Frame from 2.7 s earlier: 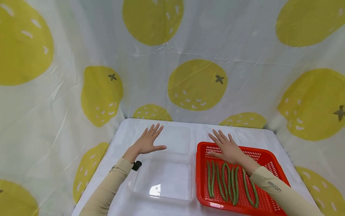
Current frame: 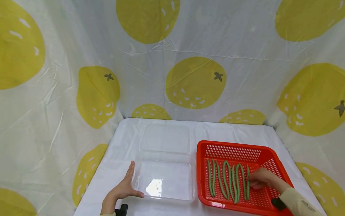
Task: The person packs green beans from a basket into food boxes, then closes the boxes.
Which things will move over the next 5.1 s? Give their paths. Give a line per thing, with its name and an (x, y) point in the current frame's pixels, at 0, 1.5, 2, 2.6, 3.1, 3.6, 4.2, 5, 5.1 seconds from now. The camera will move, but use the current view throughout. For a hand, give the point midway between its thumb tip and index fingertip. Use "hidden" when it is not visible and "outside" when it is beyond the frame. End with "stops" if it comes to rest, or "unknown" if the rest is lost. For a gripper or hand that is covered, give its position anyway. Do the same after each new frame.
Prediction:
green bean: (248, 182) (177, 169) (175, 180) stops
green bean: (244, 182) (244, 182) (244, 182) (244, 182) (244, 182) (244, 182) (242, 183) (230, 171) (224, 170)
right hand: (253, 180) (180, 166) (192, 159) (222, 158) (242, 167) (246, 172) (245, 176) (233, 163) (228, 162)

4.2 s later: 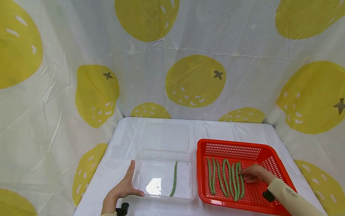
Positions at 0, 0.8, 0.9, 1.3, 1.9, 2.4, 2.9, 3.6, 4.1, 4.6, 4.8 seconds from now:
green bean: (242, 181) (230, 169) (225, 168) (203, 169) (183, 179) stops
right hand: (245, 174) (233, 162) (228, 161) (206, 162) (193, 163) (206, 154) (226, 157) (243, 166) (243, 170) (240, 172) (240, 172)

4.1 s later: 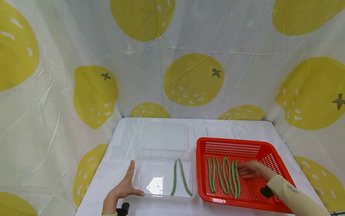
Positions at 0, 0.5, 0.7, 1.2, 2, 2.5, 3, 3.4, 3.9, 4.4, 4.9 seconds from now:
green bean: (238, 179) (236, 178) (236, 178) (233, 172) (215, 167) (195, 167) (187, 168) (180, 178) stops
right hand: (242, 168) (239, 170) (239, 170) (238, 165) (218, 155) (197, 156) (190, 158) (193, 157) (208, 150) (226, 158) (235, 163)

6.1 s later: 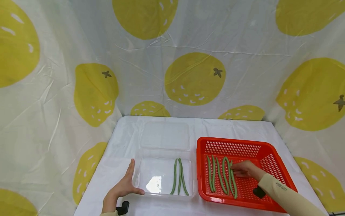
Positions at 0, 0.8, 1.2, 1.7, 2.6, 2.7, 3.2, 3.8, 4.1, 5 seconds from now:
green bean: (233, 178) (232, 171) (216, 166) (190, 168) (162, 176) stops
right hand: (236, 169) (236, 159) (220, 153) (193, 155) (201, 152) (205, 151) (227, 159) (236, 164) (234, 166) (231, 160)

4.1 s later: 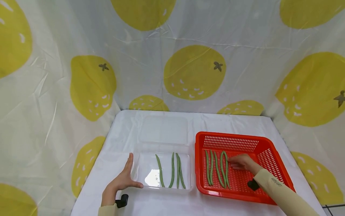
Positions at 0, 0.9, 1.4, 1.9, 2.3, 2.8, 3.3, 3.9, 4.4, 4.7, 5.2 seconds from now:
green bean: (227, 170) (226, 164) (210, 160) (190, 164) (185, 163) (185, 170) stops
right hand: (232, 161) (229, 155) (214, 151) (194, 154) (191, 154) (201, 150) (216, 151) (231, 158) (229, 163) (227, 164) (225, 166)

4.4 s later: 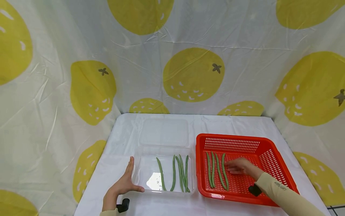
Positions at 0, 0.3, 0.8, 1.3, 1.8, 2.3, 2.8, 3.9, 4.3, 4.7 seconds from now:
green bean: (224, 172) (224, 172) (223, 171) (224, 168) (207, 162) (184, 165) (178, 174) stops
right hand: (230, 164) (228, 166) (226, 167) (227, 162) (210, 156) (188, 160) (195, 156) (225, 161) (223, 165) (222, 165)

